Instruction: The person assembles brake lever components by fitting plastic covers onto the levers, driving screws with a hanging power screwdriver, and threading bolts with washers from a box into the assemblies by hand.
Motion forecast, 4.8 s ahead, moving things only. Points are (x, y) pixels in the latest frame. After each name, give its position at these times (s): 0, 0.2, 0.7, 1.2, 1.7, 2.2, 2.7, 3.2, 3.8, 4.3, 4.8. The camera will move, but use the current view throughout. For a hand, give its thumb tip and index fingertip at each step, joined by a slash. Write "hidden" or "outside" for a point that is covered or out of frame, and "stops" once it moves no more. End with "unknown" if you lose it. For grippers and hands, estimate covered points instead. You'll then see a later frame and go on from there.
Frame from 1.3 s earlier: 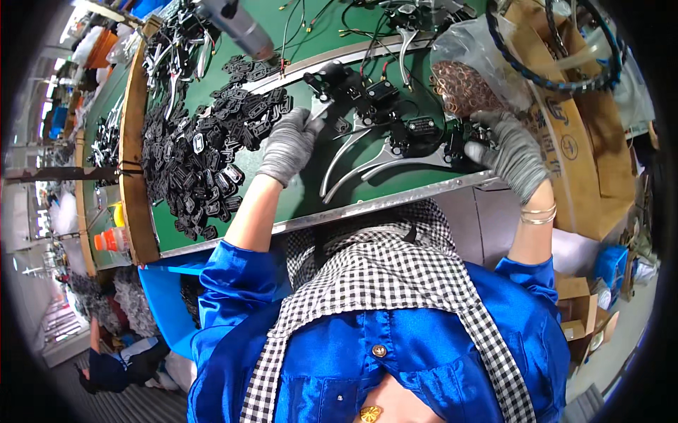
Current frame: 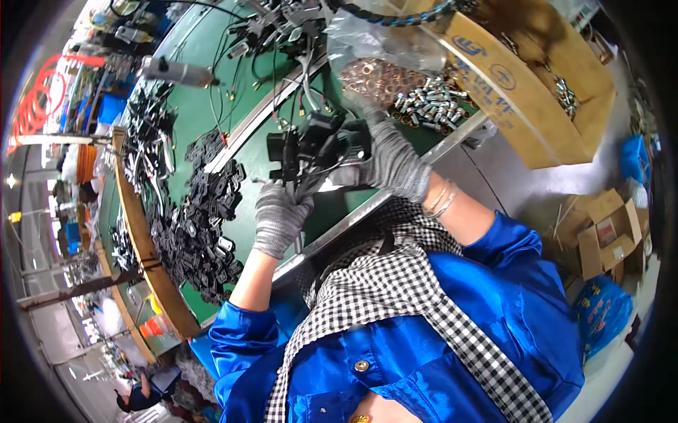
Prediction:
bunch of black brake lever assemblies with cables: (316, 151) (299, 153) (222, 182) (252, 175) (286, 170) (297, 165) (304, 169) (297, 176) (265, 172) (252, 178) (259, 180)
silver bolt with copper washer: hidden hidden hidden hidden hidden hidden hidden hidden (334, 140) (306, 146) (330, 148)
left hand: (309, 200)/(297, 198) (304, 196)/(297, 195) (277, 223)/(251, 184) (313, 212)/(286, 168) (335, 217)/(322, 180) (347, 214)/(333, 175) (353, 217)/(343, 181) (339, 225)/(328, 190) (323, 215)/(314, 208) (311, 215)/(302, 205) (317, 210)/(304, 198)
right hand: (333, 181)/(344, 100) (321, 141)/(315, 115) (240, 192)/(216, 137) (602, 126)/(602, 55) (547, 99)/(547, 91) (545, 96)/(557, 103) (538, 108)/(542, 99) (543, 88)/(542, 81) (355, 140)/(338, 119) (322, 148)/(308, 129) (323, 141)/(336, 120)

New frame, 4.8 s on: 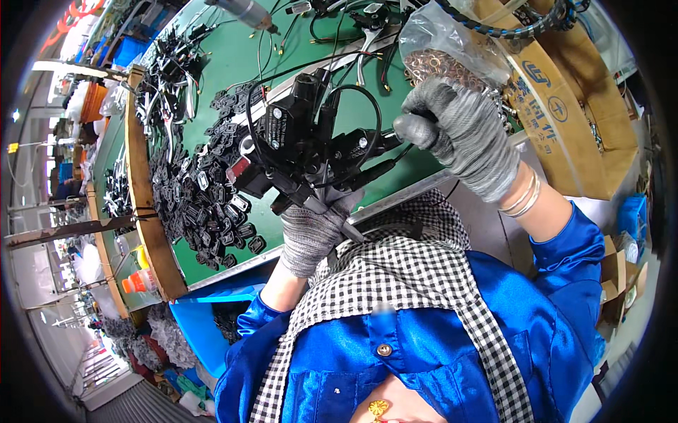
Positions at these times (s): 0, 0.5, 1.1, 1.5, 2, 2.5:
bunch of black brake lever assemblies with cables: (304, 146) (290, 147) (286, 159) (283, 157) (298, 164) (303, 165)
silver bolt with copper washer: (400, 134) (392, 129) (395, 139) (391, 132) (407, 150) (388, 177)
left hand: (360, 190)/(347, 175) (352, 193)/(339, 192) (342, 199)/(338, 191) (338, 199)/(319, 174) (333, 203)/(324, 183) (351, 205)/(341, 175)
right hand: (397, 126)/(412, 108) (400, 140)/(399, 115) (393, 147)/(405, 122) (382, 122)/(399, 123) (415, 145)/(414, 135) (612, 136)/(616, 137)

